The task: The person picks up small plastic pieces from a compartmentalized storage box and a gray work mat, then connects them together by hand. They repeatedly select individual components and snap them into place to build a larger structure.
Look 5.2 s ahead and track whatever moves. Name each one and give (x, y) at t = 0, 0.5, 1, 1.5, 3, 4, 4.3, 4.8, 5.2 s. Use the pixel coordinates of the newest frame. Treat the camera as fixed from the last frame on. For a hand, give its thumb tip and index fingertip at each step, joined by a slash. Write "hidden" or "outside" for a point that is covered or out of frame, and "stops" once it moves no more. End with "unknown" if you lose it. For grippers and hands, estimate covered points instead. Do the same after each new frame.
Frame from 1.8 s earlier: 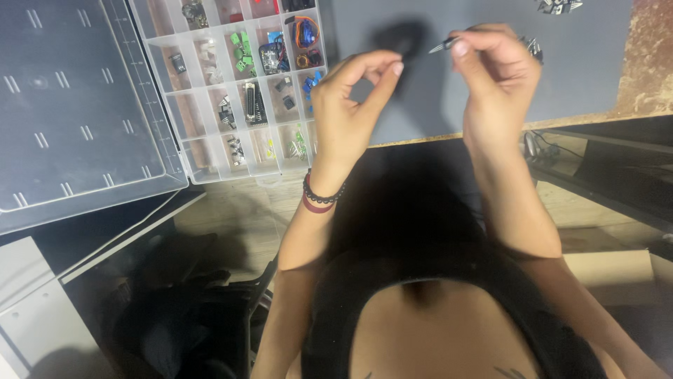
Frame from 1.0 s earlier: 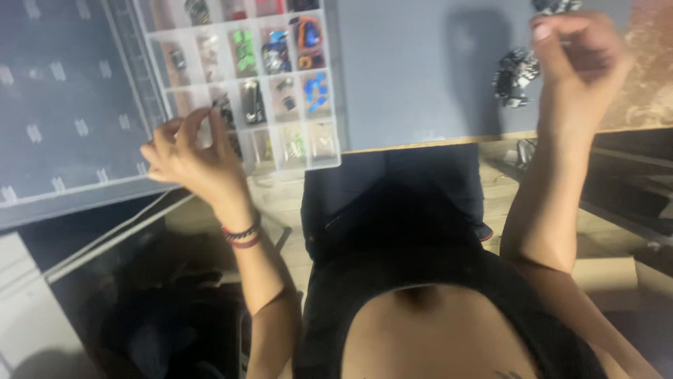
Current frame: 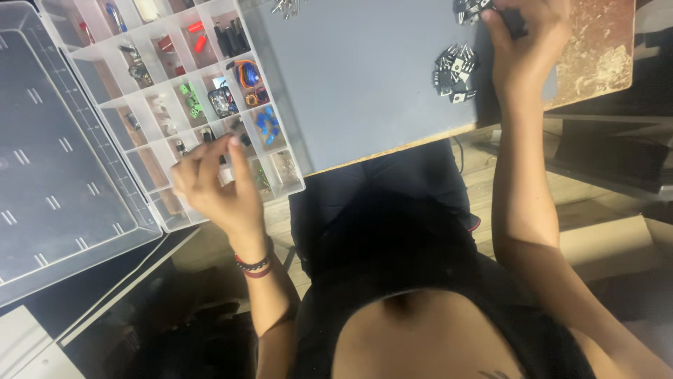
small black three-legged transistor: hidden (391, 91) (353, 95) (339, 75) (341, 100) (349, 99) (356, 106) (346, 102) (341, 105)
left hand: (232, 139)/(227, 138) (351, 130)/(350, 105) (342, 97)/(347, 91) (328, 70)/(334, 75) (333, 104)/(340, 99) (340, 100)/(341, 86) (357, 116)/(358, 97) (340, 101)/(340, 93) (333, 97)/(335, 92)
right hand: (486, 16)/(497, 8) (399, 92)/(401, 89) (359, 96)/(382, 88) (346, 78)/(349, 75) (348, 97)/(346, 93) (353, 95)/(355, 111) (363, 92)/(349, 109) (348, 101)/(346, 112) (340, 108)/(340, 104)

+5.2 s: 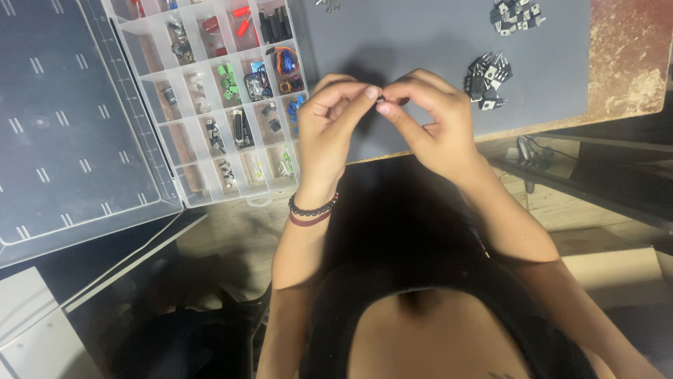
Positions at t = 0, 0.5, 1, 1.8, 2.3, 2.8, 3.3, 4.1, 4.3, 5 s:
small black three-legged transistor: (381, 99) (387, 87) (385, 84) (378, 92) (381, 91) (383, 92) (381, 89) hidden hidden hidden
left hand: (375, 90)/(376, 86) (381, 95)/(388, 80) (375, 96)/(377, 84) (368, 94)/(373, 77) (373, 97)/(379, 89) (377, 97)/(380, 83) (373, 92)/(375, 88) (264, 113)/(257, 108) (212, 123)/(204, 120) (207, 130)/(210, 121)
right hand: (379, 102)/(380, 98) (388, 94)/(385, 113) (390, 90)/(392, 72) (386, 85)/(388, 85) (387, 86)/(389, 88) (390, 91)/(390, 103) (391, 85)/(387, 104) (470, 36)/(469, 42) (552, 0)/(549, 30) (571, 12)/(555, 48)

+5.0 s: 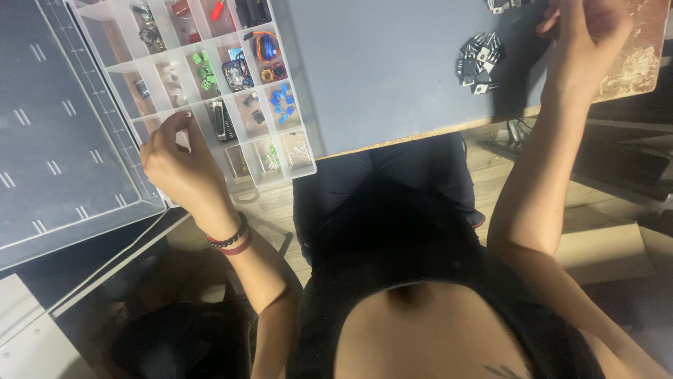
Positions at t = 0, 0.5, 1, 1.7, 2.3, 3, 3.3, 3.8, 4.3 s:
left hand: (185, 123)/(187, 114) (238, 105)/(232, 98) (298, 98)/(298, 88) (357, 96)/(360, 93) (357, 97)/(362, 94) (354, 94)/(354, 78) (350, 89)/(360, 88) (356, 93)/(362, 78) (349, 87)/(318, 51)
right hand: outside/(548, 25) (523, 19)/(540, 25) outside/(549, 13) (372, 83)/(372, 83) (373, 93)/(371, 94) (379, 81)/(378, 82) (373, 82)/(374, 88) (362, 97)/(367, 97) (364, 82)/(359, 71)

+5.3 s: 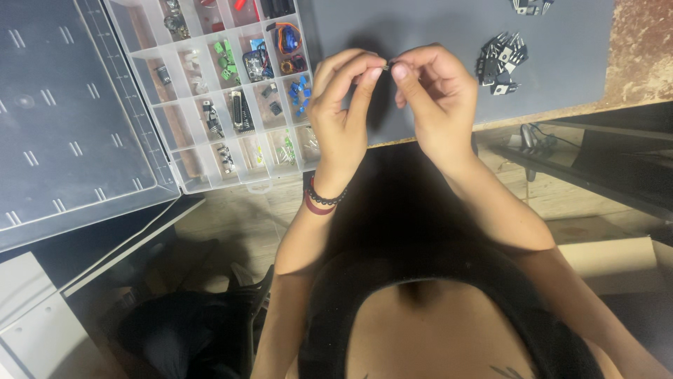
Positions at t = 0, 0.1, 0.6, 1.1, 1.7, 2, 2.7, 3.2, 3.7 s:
left hand: (372, 69)/(383, 64) (374, 73)/(385, 65) (381, 77)/(387, 71) (381, 73)/(381, 59) (383, 73)/(372, 51) (400, 84)/(384, 51) (384, 90)/(384, 63) (302, 93)/(300, 92) (197, 124)/(199, 121)
right hand: (397, 68)/(397, 68) (400, 63)/(401, 74) (404, 56)/(398, 93) (401, 67)/(396, 88) (391, 67)/(392, 61) (400, 58)/(403, 64) (393, 63)/(394, 82) (402, 65)/(409, 74) (488, 19)/(493, 36)

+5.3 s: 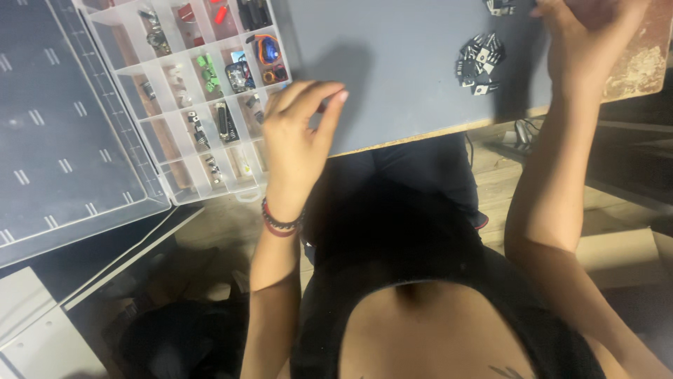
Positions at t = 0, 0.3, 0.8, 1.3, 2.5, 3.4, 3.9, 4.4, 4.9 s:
small black three-legged transistor: hidden (389, 41) (357, 73) (363, 77) (365, 70) (361, 73) (369, 75) stops
left hand: (341, 93)/(342, 91) (356, 69)/(356, 54) (344, 73)/(343, 69) (348, 81)/(351, 84) (358, 77)/(358, 61) (349, 80)/(349, 68) (364, 84)/(365, 67) (357, 78)/(363, 75) (361, 83)/(365, 73)

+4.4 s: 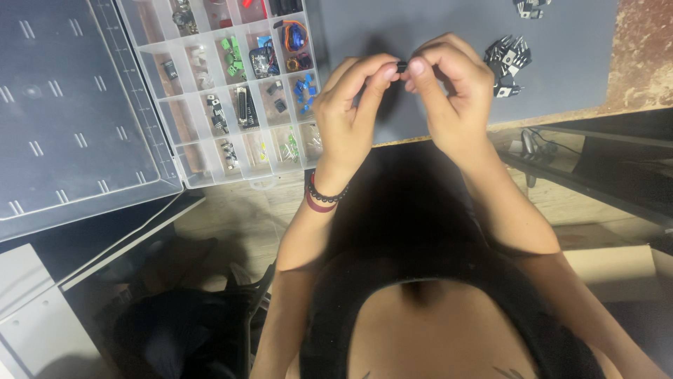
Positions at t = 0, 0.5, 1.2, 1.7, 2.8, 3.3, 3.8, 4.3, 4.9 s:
small black three-legged transistor: (402, 66) (400, 69) (397, 66) (385, 59) (399, 78) (395, 74) (394, 70) (388, 69) (354, 79)
left hand: (389, 69)/(394, 66) (391, 74)/(396, 65) (395, 75)/(402, 51) (383, 69)/(389, 53) (386, 77)/(393, 67) (385, 74)/(391, 65) (383, 75)/(391, 61) (377, 66)/(388, 63) (350, 82)/(345, 67)
right hand: (416, 58)/(408, 78) (413, 67)/(412, 61) (400, 73)/(396, 84) (384, 75)/(396, 48) (390, 77)/(405, 80) (399, 76)/(405, 76) (395, 75)/(406, 70) (389, 79)/(402, 71) (386, 77)/(397, 67)

